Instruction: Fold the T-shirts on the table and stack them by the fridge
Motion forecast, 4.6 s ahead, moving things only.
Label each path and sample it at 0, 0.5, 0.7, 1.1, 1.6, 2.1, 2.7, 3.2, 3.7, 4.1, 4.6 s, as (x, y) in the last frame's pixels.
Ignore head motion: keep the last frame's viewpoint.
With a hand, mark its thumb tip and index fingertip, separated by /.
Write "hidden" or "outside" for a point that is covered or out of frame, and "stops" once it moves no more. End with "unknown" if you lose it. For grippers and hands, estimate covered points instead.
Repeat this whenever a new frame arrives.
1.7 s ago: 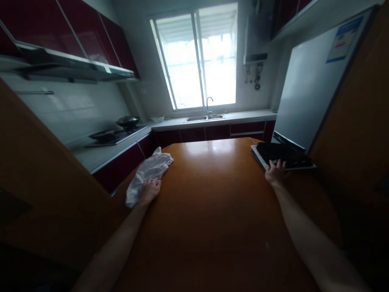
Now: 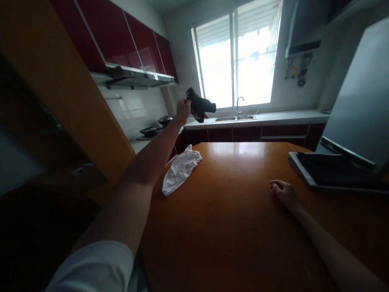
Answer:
black T-shirt with yellow and white print: (199, 105) (187, 159) (184, 165) stops
plain black T-shirt: (334, 170) (334, 170) (334, 170) (334, 170) (334, 170) (261, 186) (237, 186) (194, 122) (189, 157) stops
white T-shirt: (302, 169) (302, 169) (302, 169) (302, 169) (302, 169) (302, 169) (302, 169) (302, 169) (302, 169) (302, 169) (330, 173)
left hand: (189, 99)/(192, 100) (177, 135)/(176, 133) (178, 161)/(178, 158) (189, 168)/(186, 163) (182, 167)/(181, 161) (204, 172)/(206, 170) (210, 170)/(209, 172) (169, 99)/(180, 103) (182, 179)/(181, 178) (222, 183)/(225, 183) (223, 184)/(225, 184)
right hand: (274, 185)/(269, 184) (271, 187)/(267, 186) (271, 187)/(267, 186) (272, 185)/(267, 184) (313, 179)/(315, 175) (256, 188)/(249, 185) (289, 180)/(286, 177) (286, 181)/(284, 179) (280, 182)/(277, 180) (301, 180)/(299, 176) (305, 178)/(297, 174)

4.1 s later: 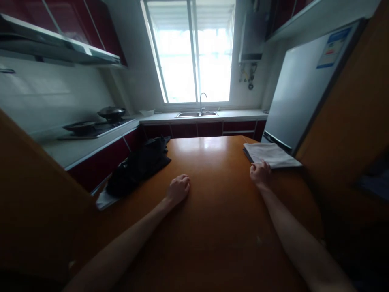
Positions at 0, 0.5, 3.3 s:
white T-shirt: (271, 155) (269, 159) (118, 99)
left hand: (186, 182)/(190, 181) (187, 183)/(189, 183) (86, 64)/(108, 94)
right hand: (252, 167)/(251, 164) (254, 165)/(249, 162) (237, 174)/(235, 173)

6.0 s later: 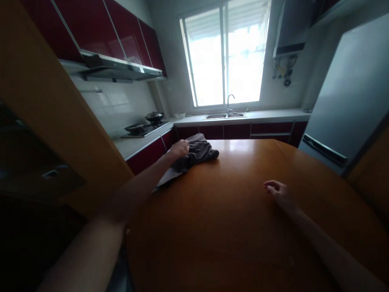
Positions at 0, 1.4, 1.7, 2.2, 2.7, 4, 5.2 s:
dark grey T-shirt: (198, 150) (195, 150) (194, 152) (206, 156) (207, 159) (244, 170) (243, 174)
left hand: (198, 148)/(195, 150) (193, 162)/(189, 155) (191, 163)/(193, 158) (225, 179)/(229, 173) (218, 171)/(214, 166) (220, 179)/(220, 170) (203, 179)/(203, 167)
right hand: (266, 186)/(264, 185) (237, 184)/(241, 175) (238, 184)/(241, 176) (241, 177)/(241, 168) (229, 187)/(227, 175) (302, 184)/(290, 179) (279, 191)/(279, 191)

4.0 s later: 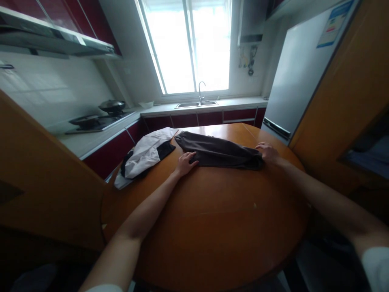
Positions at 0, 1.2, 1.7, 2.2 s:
dark grey T-shirt: (219, 152) (216, 154) (233, 154) (218, 126)
left hand: (198, 162)/(196, 153) (181, 164)/(180, 152) (188, 159)/(188, 160) (185, 129)/(185, 132)
right hand: (261, 153)/(253, 151) (245, 159)/(245, 159) (273, 133)/(271, 135) unknown

